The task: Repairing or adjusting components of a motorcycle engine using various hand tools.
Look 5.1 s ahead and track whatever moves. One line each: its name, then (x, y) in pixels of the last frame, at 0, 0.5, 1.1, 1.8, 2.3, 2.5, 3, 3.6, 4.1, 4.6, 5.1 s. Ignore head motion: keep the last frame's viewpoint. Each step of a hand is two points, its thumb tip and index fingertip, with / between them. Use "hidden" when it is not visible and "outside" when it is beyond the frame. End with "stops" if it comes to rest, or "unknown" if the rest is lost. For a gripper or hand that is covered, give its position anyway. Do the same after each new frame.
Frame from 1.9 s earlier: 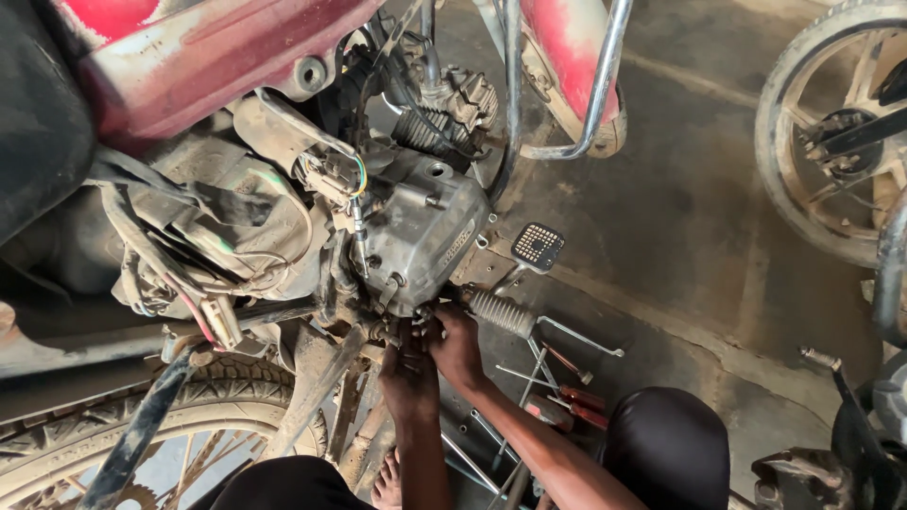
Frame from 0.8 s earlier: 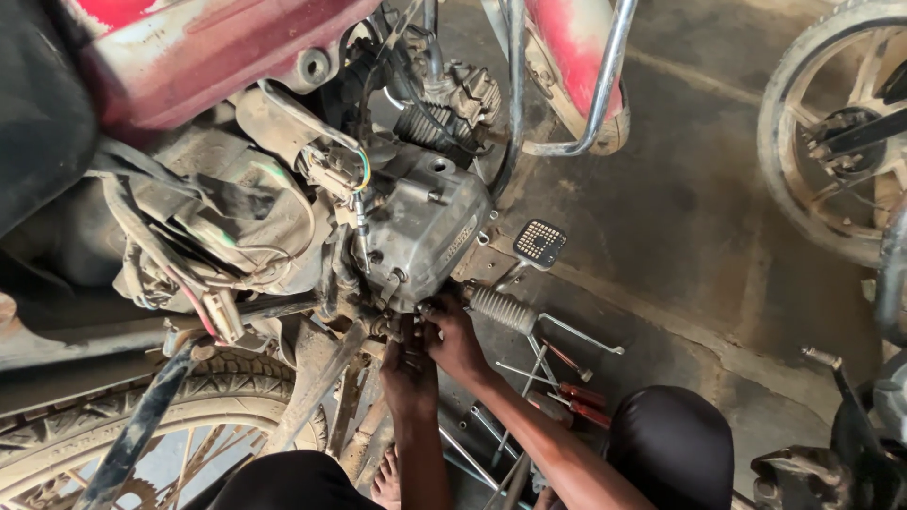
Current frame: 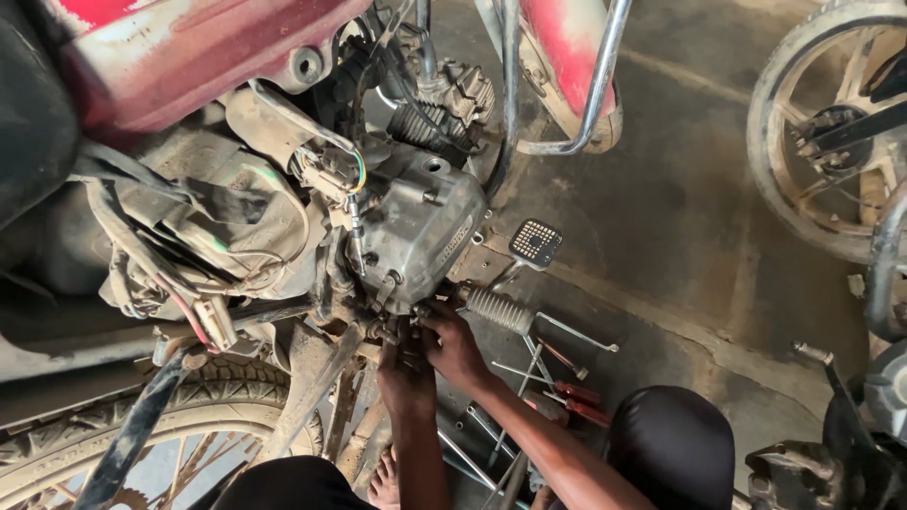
long steel bolt: hidden hidden (456, 359) (491, 339) (477, 342) hidden hidden hidden hidden hidden hidden
handful of steel bolts: hidden (420, 361) (455, 363) (481, 349) (461, 350) hidden hidden hidden hidden hidden (481, 347)
left hand: (390, 337)/(399, 316) (399, 353)/(409, 332) (429, 347)/(430, 311) (452, 335)/(450, 293) (413, 341)/(430, 299) (398, 338)/(441, 299) (420, 323)/(473, 299) (428, 319)/(482, 299) (422, 323)/(486, 313) (414, 324)/(484, 310) (431, 313)/(480, 300)
right hand: (425, 336)/(415, 315) (440, 350)/(424, 334) (470, 373)/(456, 353) (498, 352)/(493, 333) (482, 344)/(481, 332) (473, 349)/(466, 344) (471, 330)/(462, 321) (475, 337)/(467, 329) (477, 342)/(464, 335) (481, 363)/(458, 342) (480, 340)/(465, 322)

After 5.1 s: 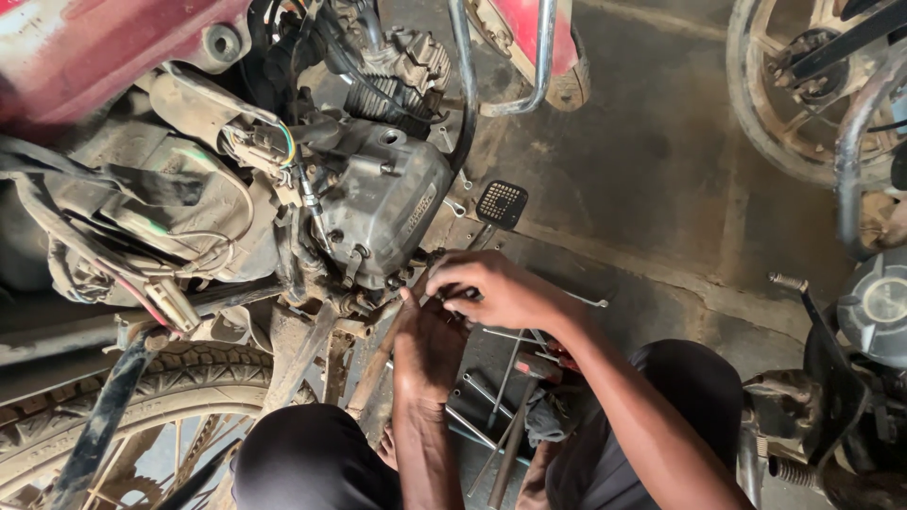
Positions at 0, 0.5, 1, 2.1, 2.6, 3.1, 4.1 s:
long steel bolt: hidden (455, 295) (453, 287) (536, 245) (476, 275) (501, 317) (503, 292)
handful of steel bolts: (451, 317) (447, 316) (444, 307) (430, 315) (461, 325) (472, 339) (480, 320)
left hand: (397, 288)/(447, 271) (436, 298)/(440, 267) (459, 312)/(451, 276) (432, 304)/(430, 279) (461, 327)/(462, 308) (476, 329)/(481, 312) (499, 310)/(504, 298)
right hand: (446, 310)/(429, 294) (455, 295)/(440, 275) (464, 279)/(452, 265) (565, 229)/(549, 229) (502, 283)/(495, 277) (515, 311)/(507, 300) (511, 306)/(500, 280)

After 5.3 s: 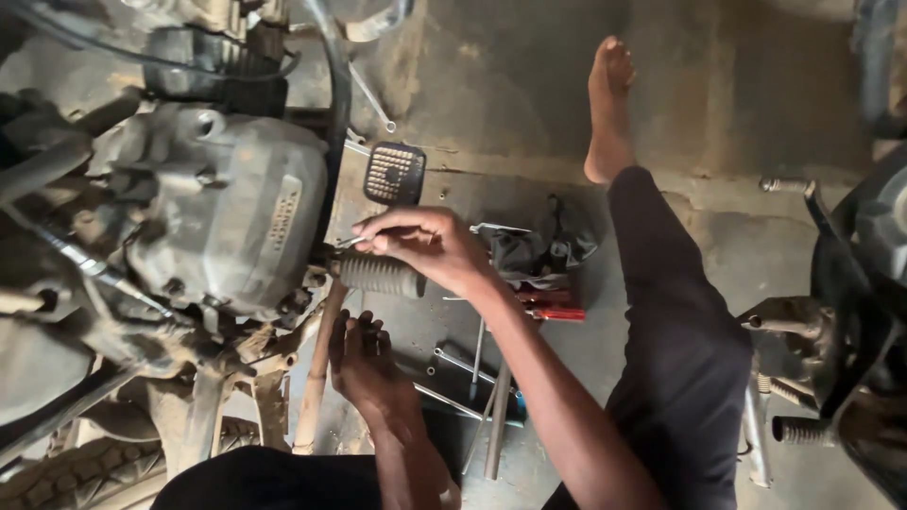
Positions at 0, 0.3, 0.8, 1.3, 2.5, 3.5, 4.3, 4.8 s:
long steel bolt: (350, 241) (352, 221) (337, 233) (341, 224) hidden hidden hidden hidden
steel engine cover bolt: hidden hidden hidden hidden hidden (366, 250) (317, 148) (325, 128)
handful of steel bolts: (368, 340) (376, 335) (380, 339) (390, 333) (390, 341) (352, 272) (340, 222) (357, 204)
left hand: (351, 324)/(348, 314) (358, 325)/(357, 315) (360, 327)/(359, 319) (368, 321)/(369, 312) (368, 331)/(372, 323) (319, 248)/(332, 230) (347, 214)/(351, 211) (358, 200)/(358, 199)
right hand: (377, 242)/(362, 227) (394, 227)/(367, 214) (347, 243)/(335, 237) (349, 227)/(338, 219) (348, 234)/(361, 215) (381, 251)/(345, 244) (330, 154)/(319, 143) (341, 146)/(331, 128)

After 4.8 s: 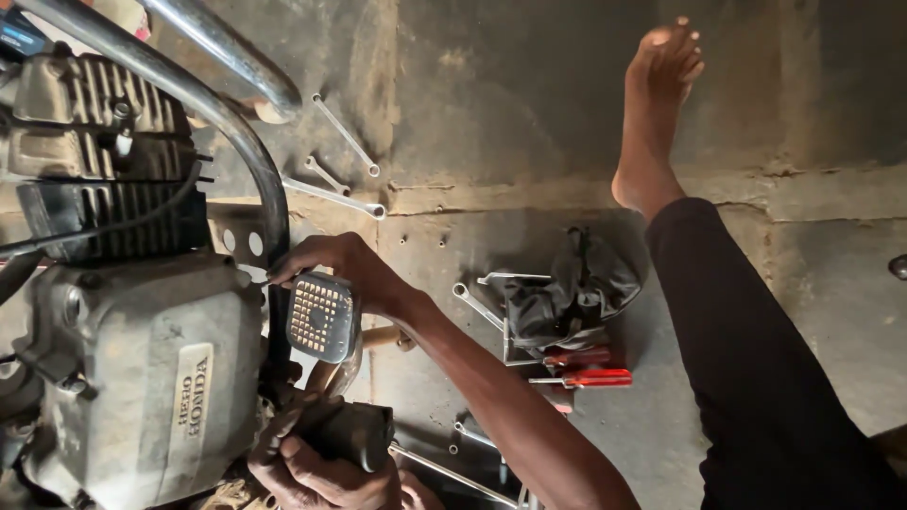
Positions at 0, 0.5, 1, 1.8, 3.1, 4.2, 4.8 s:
T-handle socket wrench with teal grip: (505, 460) (505, 460) (505, 460) (505, 460) (505, 460) hidden (580, 473)
handful of steel bolts: (286, 436) (285, 442) (284, 447) (282, 468) hidden hidden hidden
left hand: (279, 446)/(295, 412) (280, 453)/(304, 421) (287, 460)/(298, 423) (284, 474)/(291, 430) (279, 478)/(270, 454) (332, 459)/(311, 438) outside
right hand: (290, 297)/(274, 278) (288, 313)/(271, 294) (274, 309)/(264, 299) (264, 309)/(254, 293) (465, 509)/(476, 505) unknown

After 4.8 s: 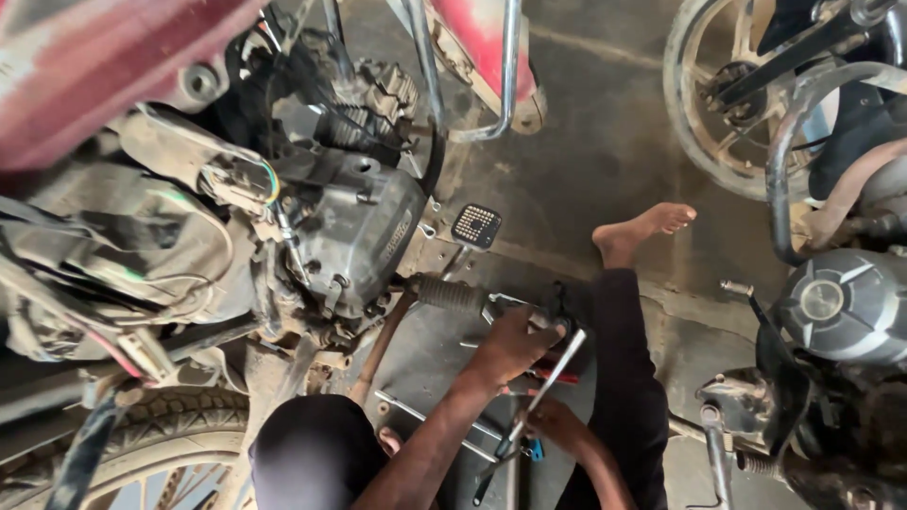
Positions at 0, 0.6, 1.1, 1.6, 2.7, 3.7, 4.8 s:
T-handle socket wrench with teal grip: (540, 394) (484, 404) (487, 387) (525, 306) (491, 168) (499, 182) (500, 183)
left hand: (560, 328)/(549, 327) (499, 262)/(511, 267) (476, 255)/(489, 260) (456, 250)/(444, 243) (492, 181)/(492, 171) (507, 167)/(532, 166) (530, 193)/(522, 176)
right hand: (519, 418)/(516, 419) (490, 440)/(501, 441) (490, 422)/(490, 410) (545, 336)/(531, 318) (510, 182)/(488, 168) (616, 247)/(606, 214) (651, 232)/(641, 212)

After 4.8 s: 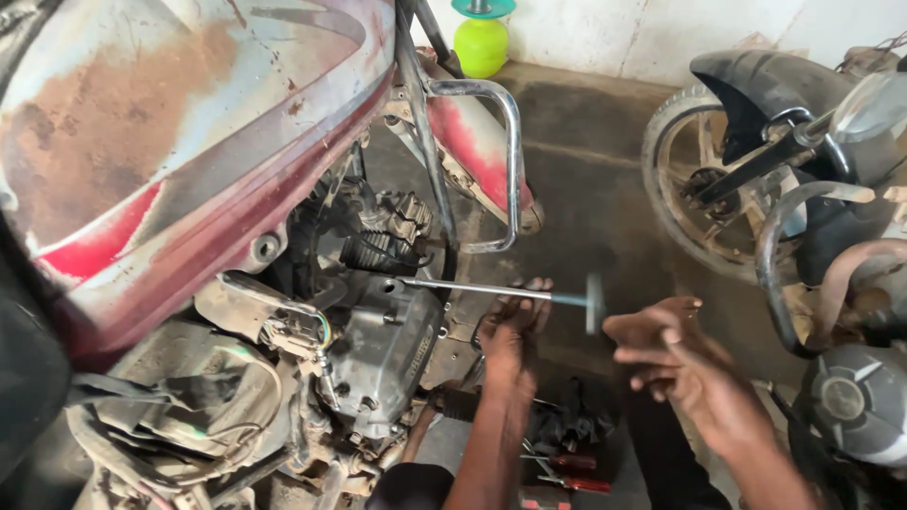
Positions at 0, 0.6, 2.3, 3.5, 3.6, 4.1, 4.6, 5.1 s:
T-handle socket wrench with teal grip: (499, 290) (501, 297) (520, 311) (506, 300) (508, 299) stops
left hand: (529, 304)/(520, 287) (523, 309)/(513, 295) (531, 317)/(526, 309) (521, 306)/(516, 295) (521, 302)/(515, 292) (523, 296)/(518, 291) (525, 301)/(522, 293) (521, 310)/(532, 293)
right hand: (654, 343)/(641, 317) (610, 331)/(585, 298) (676, 362)/(679, 333) (633, 377)/(635, 344) (606, 350)/(618, 310) (622, 328)/(613, 291) (616, 329)/(589, 305) (621, 332)/(601, 303)

